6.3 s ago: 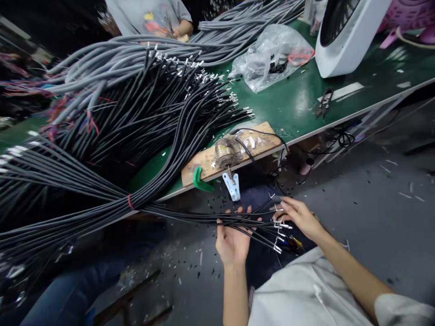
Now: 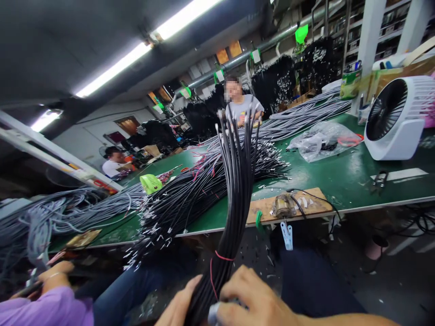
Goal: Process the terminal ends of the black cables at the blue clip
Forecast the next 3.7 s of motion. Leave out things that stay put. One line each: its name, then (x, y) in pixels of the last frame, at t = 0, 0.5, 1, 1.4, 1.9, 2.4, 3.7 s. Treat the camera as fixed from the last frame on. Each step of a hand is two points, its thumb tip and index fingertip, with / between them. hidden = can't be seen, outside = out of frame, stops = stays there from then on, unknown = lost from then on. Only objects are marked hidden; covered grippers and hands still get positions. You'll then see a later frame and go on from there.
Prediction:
black cable bundle with red band: (223, 257) (217, 198) (232, 200) (231, 201) (236, 199) stops
right hand: (211, 324)/outside (309, 274)/(301, 274) (312, 183)/(309, 169) (330, 160)/(328, 162) (303, 162)/(305, 164) (330, 185)/(328, 185) (326, 183)/(319, 179)

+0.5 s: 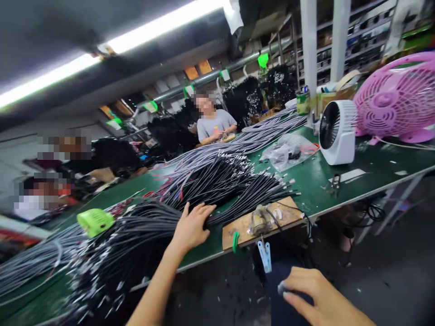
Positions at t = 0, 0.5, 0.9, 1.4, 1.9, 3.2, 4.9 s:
black cable bundle with red band: (185, 225) (203, 224) (203, 225) (209, 221) (208, 221) (207, 222) (199, 228)
left hand: (200, 224)/(214, 205) (230, 218)/(232, 207) (234, 216)/(230, 209) (243, 209)/(245, 201) (249, 207)/(254, 203) (255, 205)/(253, 203) outside
right hand: (289, 292)/(281, 295) (283, 191)/(279, 179) (295, 168)/(294, 170) (274, 172)/(276, 174) (299, 191)/(297, 191) (296, 189)/(289, 186) (222, 227)/(221, 215)

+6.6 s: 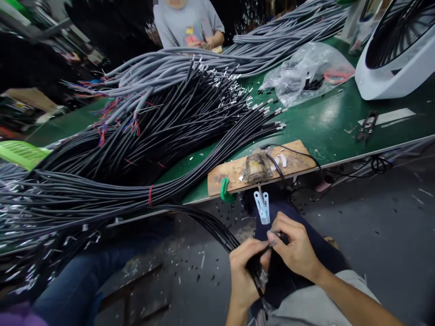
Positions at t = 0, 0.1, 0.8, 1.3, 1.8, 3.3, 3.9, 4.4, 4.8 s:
left hand: (267, 251)/(271, 250) (268, 251)/(272, 253) (265, 245)/(264, 246) (268, 243)/(270, 250) (269, 246)/(268, 253) (259, 241)/(261, 260) (263, 246)/(259, 253) (265, 230)/(266, 239) (273, 243)/(273, 246)
right hand: (268, 232)/(274, 245) (266, 230)/(275, 245) (267, 230)/(270, 244) (269, 232)/(272, 242) (267, 233)/(272, 236) (265, 244)/(272, 258) (265, 193)/(272, 210) (271, 188)/(256, 209) (278, 234)/(281, 233)

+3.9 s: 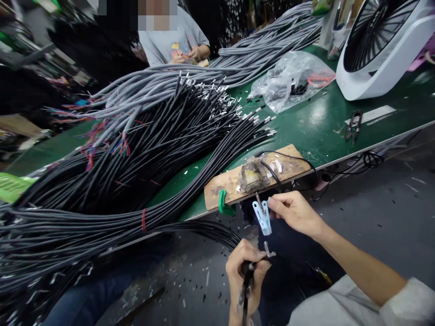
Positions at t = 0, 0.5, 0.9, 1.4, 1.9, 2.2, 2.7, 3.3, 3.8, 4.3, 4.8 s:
left hand: (267, 259)/(264, 266) (268, 241)/(269, 251) (277, 254)/(278, 257) (276, 255)/(275, 260) (267, 250)/(269, 283) (269, 251)/(272, 281) (276, 256)/(276, 263) (278, 244)/(280, 252) (264, 245)/(270, 271) (277, 257)/(275, 264) (268, 244)/(266, 248)
right hand: (264, 202)/(272, 219) (268, 196)/(256, 220) (281, 244)/(284, 242) (278, 241)/(274, 246) (277, 243)/(269, 245) (268, 242)/(270, 244) (279, 243)/(277, 246) (287, 238)/(290, 238) (276, 227)/(273, 225) (273, 241)/(284, 253) (261, 200)/(254, 217)

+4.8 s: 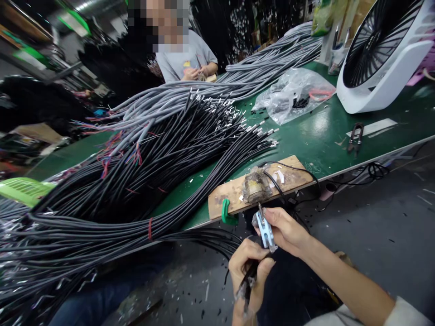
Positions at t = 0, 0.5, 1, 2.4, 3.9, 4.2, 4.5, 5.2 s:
left hand: (270, 257)/(268, 261) (277, 266)/(279, 270) (287, 277)/(279, 280) (275, 261)/(277, 267) (284, 266)/(288, 276) (275, 262)/(281, 278) (268, 260)/(274, 271) (272, 257)/(277, 269)
right hand: (264, 211)/(256, 228) (287, 232)/(285, 235) (279, 277)/(281, 272) (278, 246)/(276, 253) (278, 233)/(280, 230) (277, 257)/(276, 234) (279, 261)/(282, 260) (282, 248)/(280, 238)

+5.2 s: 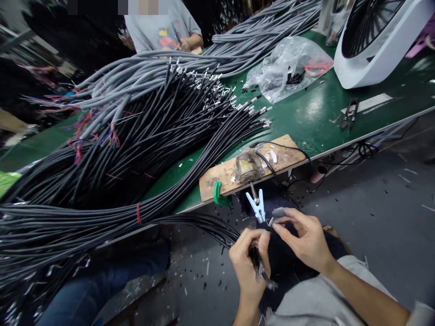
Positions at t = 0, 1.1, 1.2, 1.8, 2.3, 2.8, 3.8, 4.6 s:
left hand: (265, 232)/(269, 242) (270, 249)/(268, 267) (272, 255)/(270, 260) (262, 231)/(259, 238) (270, 240)/(270, 245) (267, 242)/(273, 243) (274, 236)/(273, 241) (266, 234)/(266, 252)
right hand: (275, 224)/(273, 215) (271, 254)/(279, 266) (275, 243)/(283, 259) (256, 191)/(248, 209) (282, 211)/(277, 213) (275, 235)/(275, 235) (272, 224)/(279, 233) (265, 229)/(272, 229)

